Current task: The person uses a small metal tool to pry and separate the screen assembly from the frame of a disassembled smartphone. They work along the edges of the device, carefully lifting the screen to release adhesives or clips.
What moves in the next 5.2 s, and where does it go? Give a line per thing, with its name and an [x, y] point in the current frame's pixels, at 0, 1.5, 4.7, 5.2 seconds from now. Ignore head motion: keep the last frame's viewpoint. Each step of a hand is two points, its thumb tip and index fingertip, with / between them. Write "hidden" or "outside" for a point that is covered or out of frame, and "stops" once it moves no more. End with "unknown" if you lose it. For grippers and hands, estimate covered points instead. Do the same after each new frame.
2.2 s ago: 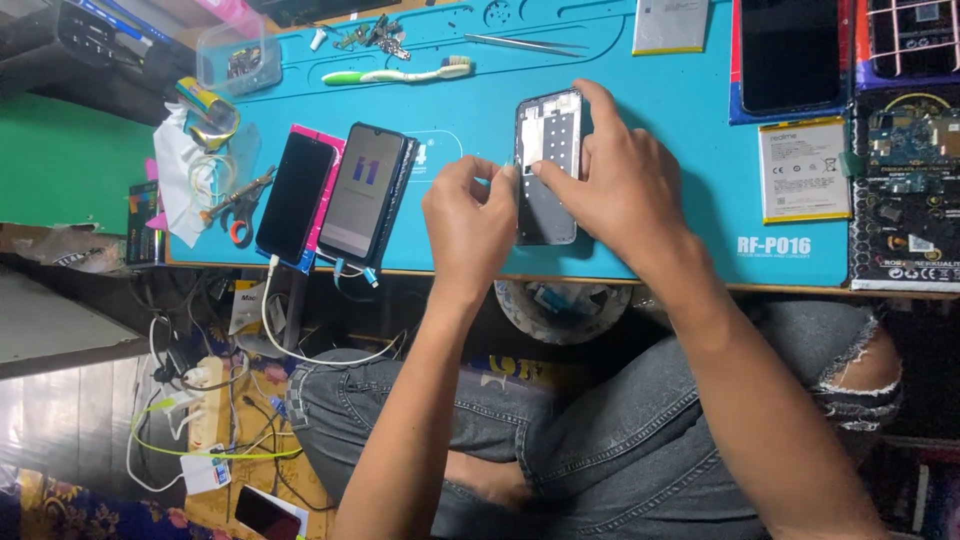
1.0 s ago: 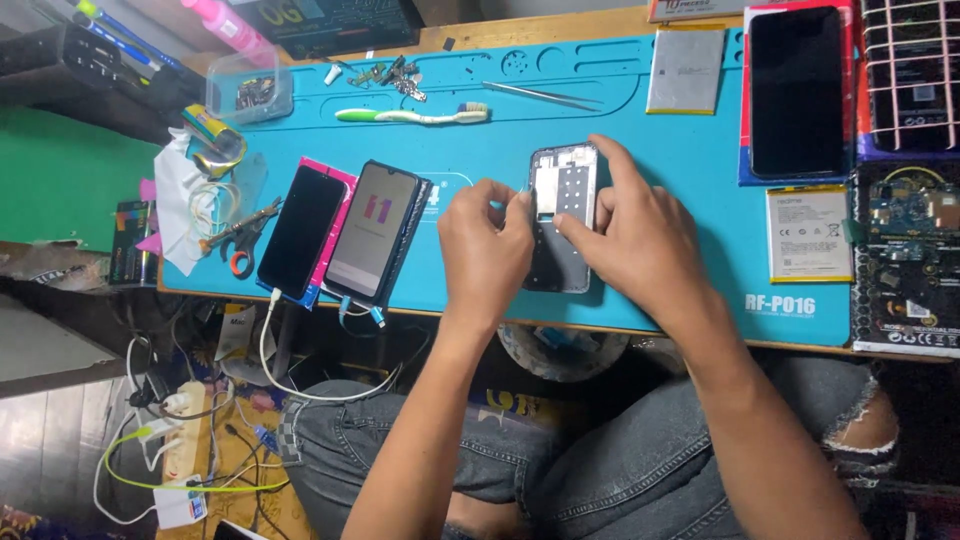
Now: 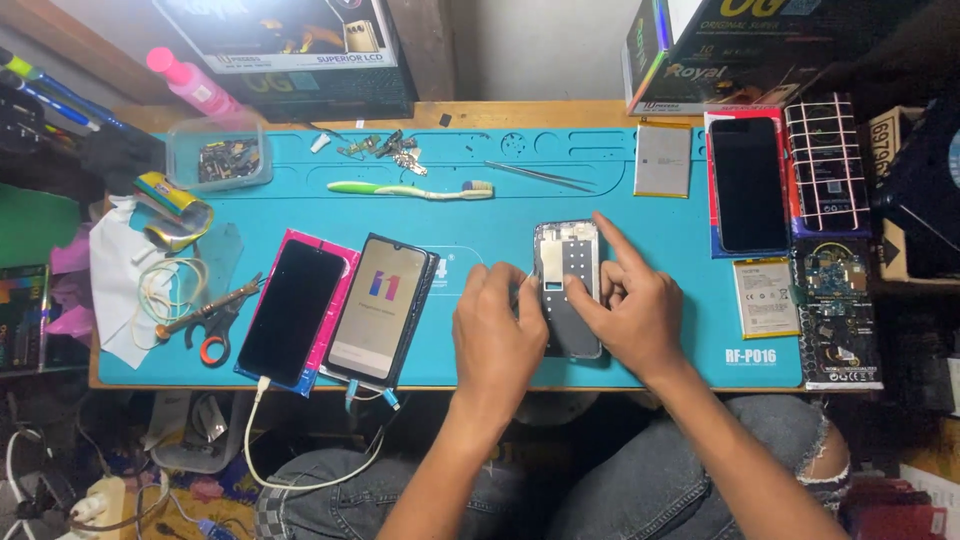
disassembled smartphone frame: [569, 289] [558, 290] [563, 329] [563, 329]
thin blue metal tweezers: hidden [510, 279] [491, 288] [491, 288]
left hand: [527, 284]/[523, 287] [533, 275]/[530, 285] [273, 491]/[219, 511] [285, 482]/[225, 497]

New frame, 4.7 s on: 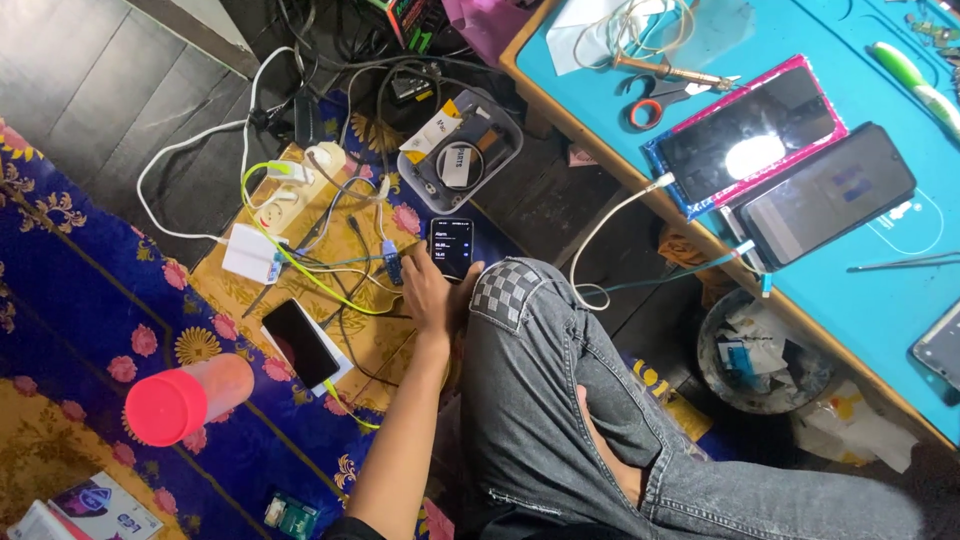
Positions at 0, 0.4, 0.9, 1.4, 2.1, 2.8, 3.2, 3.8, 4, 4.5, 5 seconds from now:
disassembled smartphone frame: [945, 348] [945, 348] [945, 348] outside outside outside outside outside outside outside outside
thin blue metal tweezers: [909, 264] [909, 264] [909, 264] [909, 264] [929, 245] [954, 278] [955, 272] [954, 254] outside [929, 280] [925, 293]
left hand: [481, 264]/[422, 244] [477, 264]/[427, 237] [474, 261]/[426, 234] [506, 292]/[506, 278] [958, 267]/outside outside outside outside outside outside outside

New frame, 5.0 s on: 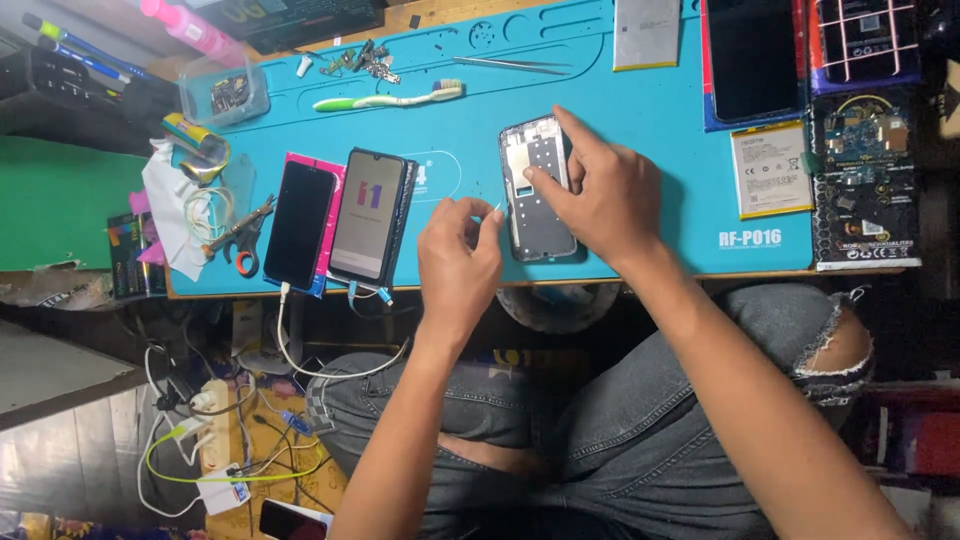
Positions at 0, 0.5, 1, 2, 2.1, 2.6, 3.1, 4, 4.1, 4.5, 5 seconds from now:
thin blue metal tweezers: [486, 219] [487, 228] [480, 209] [485, 233] [488, 258] [487, 251] [483, 222] [485, 237] [482, 229] [481, 234] [481, 220]
left hand: [495, 209]/[497, 221] [495, 219]/[498, 230] [491, 200]/[491, 212] [495, 233]/[496, 243] [498, 254]/[499, 265] [495, 244]/[497, 254] [489, 222]/[488, 232] [489, 230]/[489, 239] [488, 223]/[489, 233] stops

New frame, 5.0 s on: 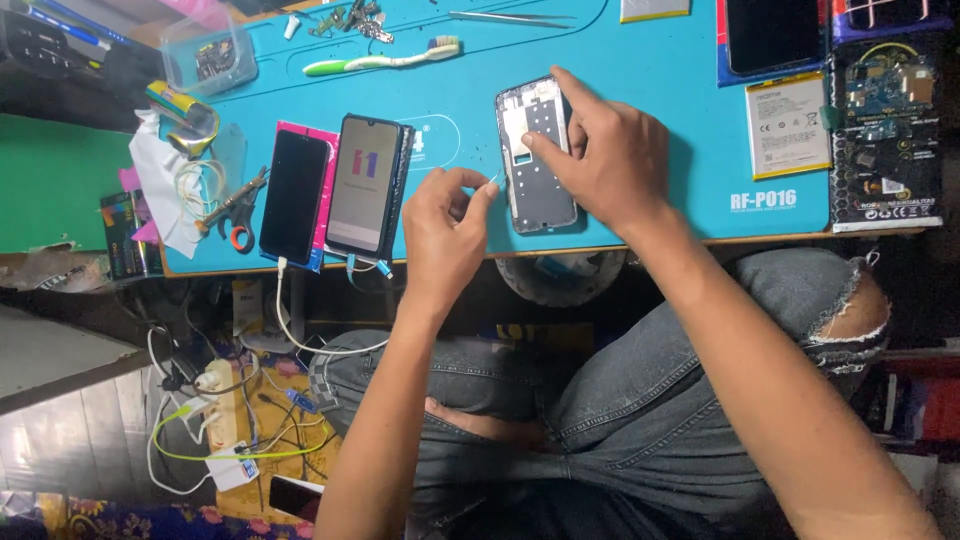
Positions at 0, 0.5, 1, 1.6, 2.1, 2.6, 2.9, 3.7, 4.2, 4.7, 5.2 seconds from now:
disassembled smartphone frame: [537, 154] [536, 156] [539, 155] [556, 133] [553, 134] [539, 150] stops
thin blue metal tweezers: [482, 191] [482, 217] [481, 241] [491, 223] [491, 208] [485, 220] [483, 200] [482, 194] [482, 191] [475, 161] [478, 173]
left hand: [491, 189]/[491, 200] [494, 214]/[495, 225] [490, 238]/[493, 249] [499, 220]/[502, 229] [498, 205]/[501, 212] [495, 213]/[497, 228] [492, 194]/[493, 208] [490, 187]/[493, 199] [488, 182]/[491, 196] [487, 154]/[482, 173] [487, 166]/[486, 182]
right hand: [527, 137]/[552, 72] [529, 137]/[552, 73] [531, 132]/[559, 72] [552, 112]/[600, 60] [550, 109]/[589, 55] [531, 128]/[566, 57] [529, 131]/[560, 61] stops

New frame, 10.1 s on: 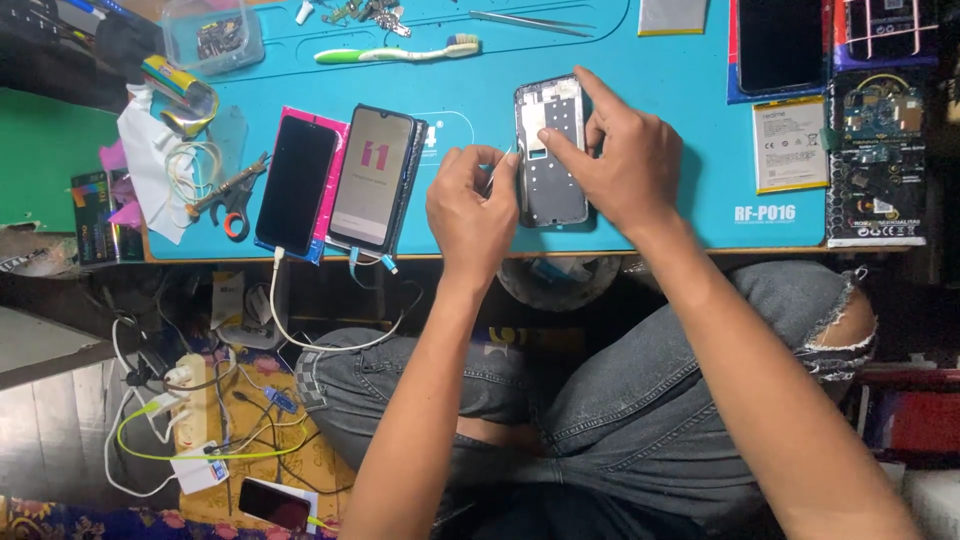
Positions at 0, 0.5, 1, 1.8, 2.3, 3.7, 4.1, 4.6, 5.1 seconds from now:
thin blue metal tweezers: [498, 165] [500, 162] [488, 157] [471, 184] [469, 181] [502, 212] stops
left hand: [509, 159]/[508, 174] [509, 157]/[508, 170] [490, 155]/[498, 163] [486, 170]/[489, 198] [472, 191]/[479, 178] [511, 209]/[504, 228] [511, 204]/[504, 223] stops

